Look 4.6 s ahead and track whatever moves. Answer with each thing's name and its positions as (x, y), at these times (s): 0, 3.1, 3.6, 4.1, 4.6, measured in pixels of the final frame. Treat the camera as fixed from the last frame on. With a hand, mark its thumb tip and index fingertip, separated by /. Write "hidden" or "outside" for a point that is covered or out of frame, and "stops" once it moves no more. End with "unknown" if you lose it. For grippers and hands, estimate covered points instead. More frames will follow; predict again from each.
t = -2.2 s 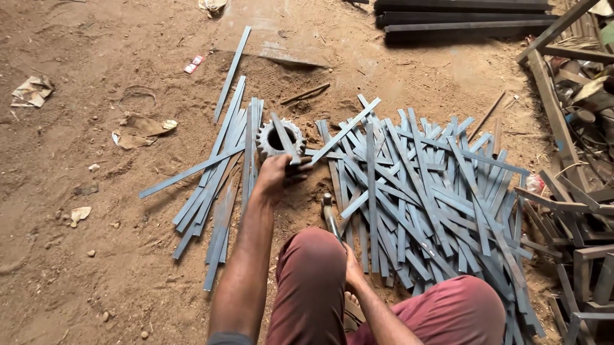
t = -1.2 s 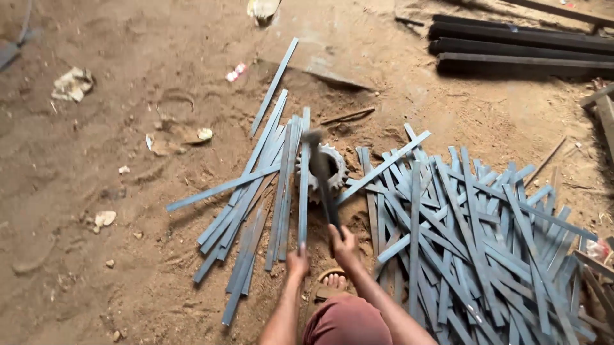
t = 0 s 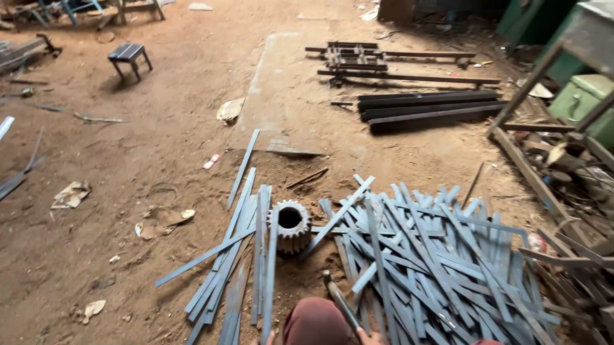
ball-peen hammer: (341, 301) hidden hidden (345, 298) (330, 292)
flat blue-grey metal strip: (235, 299) (235, 299) (256, 284) (271, 272) (297, 242)

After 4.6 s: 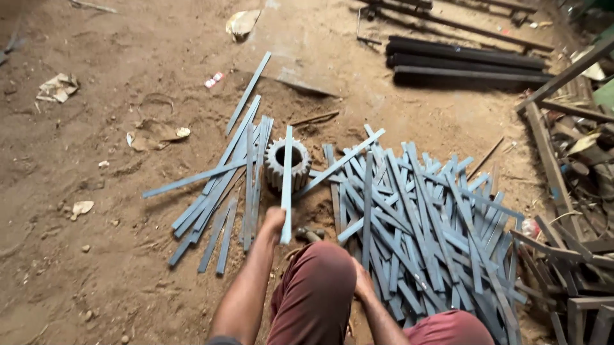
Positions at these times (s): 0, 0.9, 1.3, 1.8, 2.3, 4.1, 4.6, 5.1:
ball-peen hammer: (311, 236) (315, 246) (315, 244) (325, 197) (299, 165) hidden (325, 237) (327, 233)
flat blue-grey metal strip: (287, 182) (299, 171) (286, 172) (282, 167) (286, 175) (282, 168) (293, 187) (309, 164)
left hand: (289, 210)/(294, 215) (297, 184)/(307, 190) (275, 219)/(267, 228) (277, 218)/(279, 240) (277, 230)/(277, 251) (287, 196)/(275, 193) (290, 207)/(303, 212) (310, 179)/(324, 185)
right hand: (341, 268)/(346, 259) (333, 278)/(342, 268) (334, 281)/(340, 275) (326, 245)/(321, 250) (301, 198)/(300, 209) unknown

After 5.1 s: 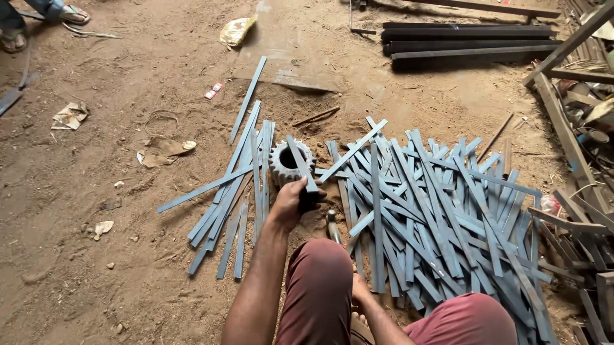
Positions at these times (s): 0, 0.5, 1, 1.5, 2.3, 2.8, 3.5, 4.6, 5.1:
ball-peen hammer: (333, 227) (339, 227) (319, 156) (354, 79) (342, 241) (345, 245) (331, 185) (306, 181) (351, 253)
flat blue-grey metal strip: (301, 163) (285, 166) (281, 163) (275, 190) (287, 182) (291, 171) (273, 172) hidden (299, 185)
left hand: (304, 178)/(320, 182) (282, 214)/(283, 229) (273, 220)/(278, 236) (268, 252)/(270, 267) (282, 213)/(296, 218) (295, 189)/(307, 192) (277, 226)/(283, 239) unknown
right hand: (342, 279)/(343, 287) (347, 263)/(345, 266) (316, 193)/(321, 190) (314, 140)/(316, 143) (344, 268)/(357, 271) (346, 276)/(346, 285) (301, 190)/(306, 183) (310, 218)/(316, 220) (348, 279)/(355, 292)

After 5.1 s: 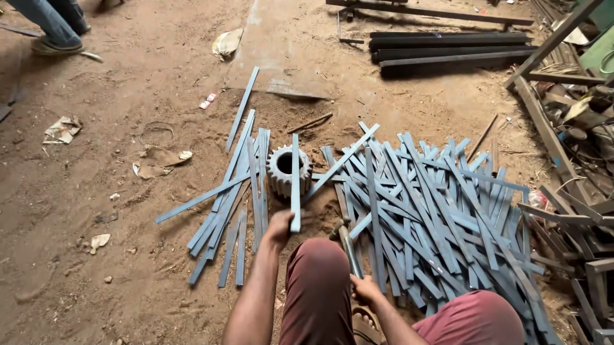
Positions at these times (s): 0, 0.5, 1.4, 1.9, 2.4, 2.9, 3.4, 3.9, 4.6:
ball-peen hammer: (349, 249) (350, 246) (333, 239) (324, 235) (314, 222) (320, 223) (327, 242) (332, 154) (349, 244)
flat blue-grey metal strip: (296, 182) (307, 159) (446, 192) hidden hidden hidden hidden hidden hidden
flat blue-grey metal strip: (255, 194) (255, 194) (255, 194) (255, 194) (239, 180) (242, 184) (266, 206) (275, 242) (279, 210)
left hand: (295, 211)/(305, 212) (308, 171)/(316, 170) (374, 216)/(369, 217) (254, 260)/(246, 265) (256, 244)/(239, 245) (244, 237)/(241, 245) (262, 270)/(271, 289) (270, 302)/(274, 330) (278, 275)/(271, 279)
right hand: (348, 274)/(354, 286) (349, 271)/(352, 286) (346, 285)/(350, 287) (340, 248)/(347, 240) (329, 223)/(341, 218) (332, 225)/(340, 220) (340, 264)/(350, 266) (337, 203)/(331, 204) (343, 274)/(353, 281)

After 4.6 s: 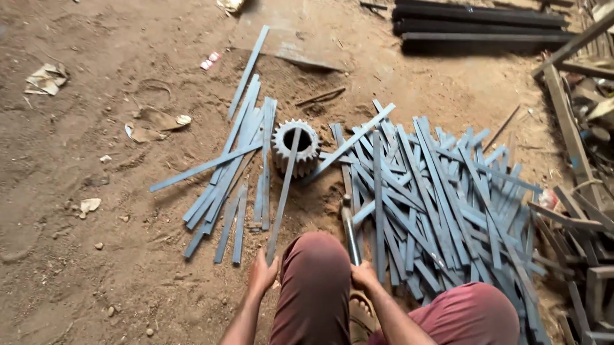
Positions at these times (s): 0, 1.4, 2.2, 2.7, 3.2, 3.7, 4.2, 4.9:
ball-peen hammer: (350, 232) (346, 237) (318, 154) (333, 197) (345, 232) (346, 227) (342, 229) (323, 135)
flat blue-grey metal strip: (284, 195) (298, 127) (294, 101) (305, 137) (317, 105) (319, 118) (310, 123) (283, 108)
left hand: (275, 257)/(268, 261) (289, 191)/(288, 195) (281, 190)/(282, 191) (314, 221)/(313, 222) (285, 187)/(279, 190) (310, 157)/(321, 160) (297, 182)/(305, 186) (279, 204)/(277, 204)
right hand: (342, 263)/(350, 269) (342, 271)/(351, 270) (326, 196)/(326, 204) unknown

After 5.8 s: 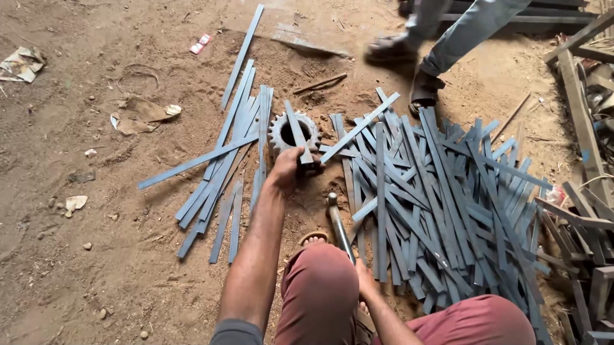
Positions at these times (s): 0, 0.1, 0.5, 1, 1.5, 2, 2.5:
ball-peen hammer: (339, 226) (338, 224) (338, 209) (291, 131) (294, 95) (330, 206) (350, 224)
flat blue-grey metal strip: (297, 132) (293, 137) (276, 163) (271, 174) (269, 196) (271, 186) (306, 146)
left hand: (300, 148)/(314, 151) (297, 158)/(307, 162) (267, 222)/(274, 240) (264, 243)/(273, 259) (259, 267)/(267, 287) (259, 250)/(265, 270) (305, 166)/(323, 173)
right hand: (344, 266)/(352, 267) (344, 266)/(347, 271) (342, 255)/(342, 259) (296, 177)/(300, 177) (292, 157)/(295, 160) (331, 244)/(342, 245) (348, 259)/(347, 266)

